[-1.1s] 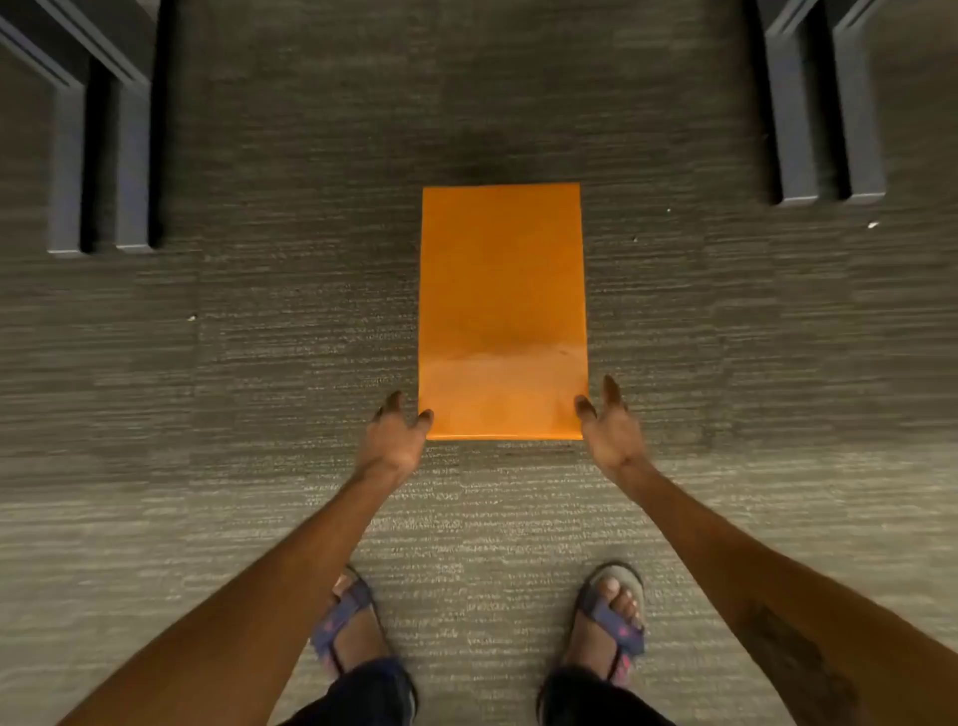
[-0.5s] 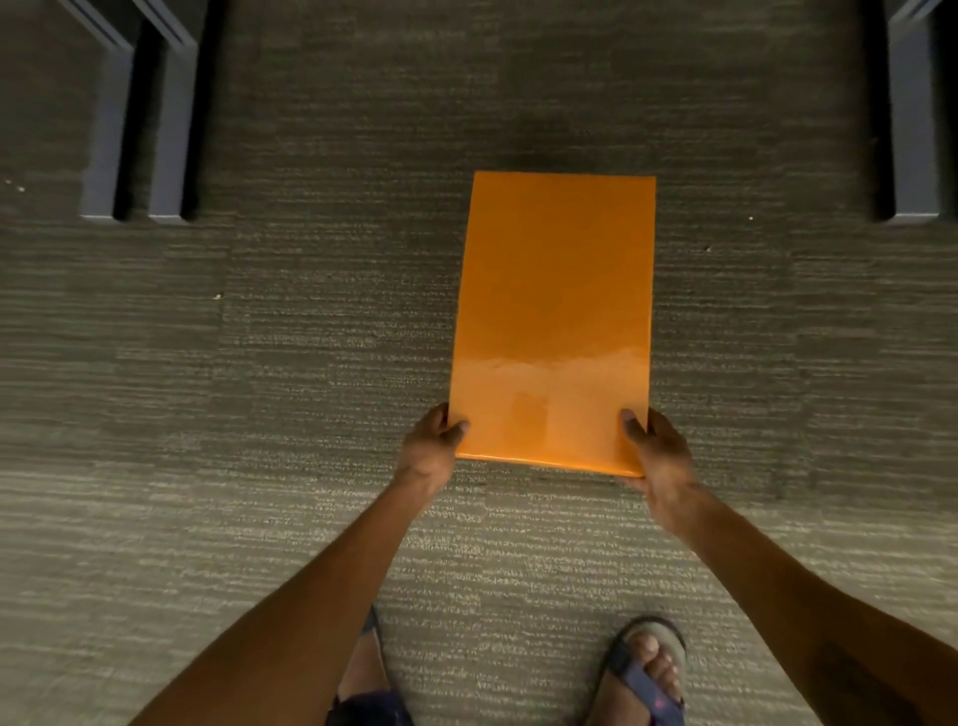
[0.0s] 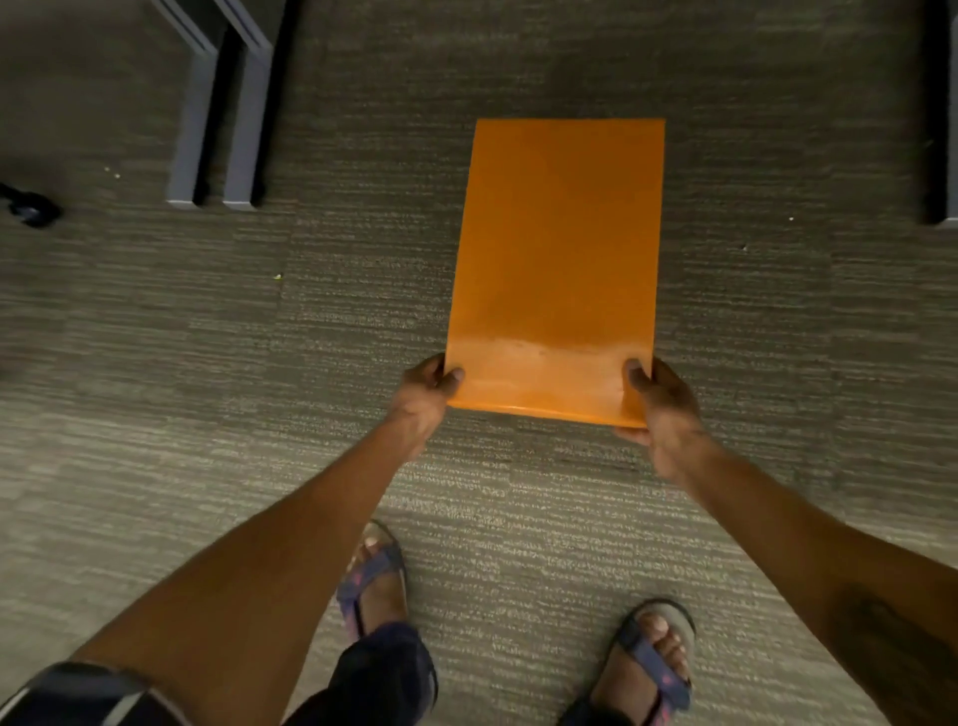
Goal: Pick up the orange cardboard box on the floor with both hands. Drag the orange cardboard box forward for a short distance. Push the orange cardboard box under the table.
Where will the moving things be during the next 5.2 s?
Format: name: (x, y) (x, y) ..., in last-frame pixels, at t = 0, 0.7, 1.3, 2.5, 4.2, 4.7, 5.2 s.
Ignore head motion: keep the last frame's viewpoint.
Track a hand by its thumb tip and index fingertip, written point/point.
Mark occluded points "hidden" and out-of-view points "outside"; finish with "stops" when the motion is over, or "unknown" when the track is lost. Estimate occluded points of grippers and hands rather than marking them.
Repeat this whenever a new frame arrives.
orange cardboard box: (560, 266) (474, 177) (450, 148) (427, 140) (339, 97) (300, 99) (283, 78)
left hand: (462, 374)/(462, 362) (394, 265)/(398, 264) (380, 229)/(383, 237) (378, 238)/(361, 198) (285, 182)/(291, 184) (240, 169)/(247, 170) (227, 138)/(235, 144)
right hand: (630, 361)/(631, 355) (539, 249)/(541, 249) (509, 214)/(516, 221) (487, 238)/(527, 214) (403, 159)/(417, 168) unknown

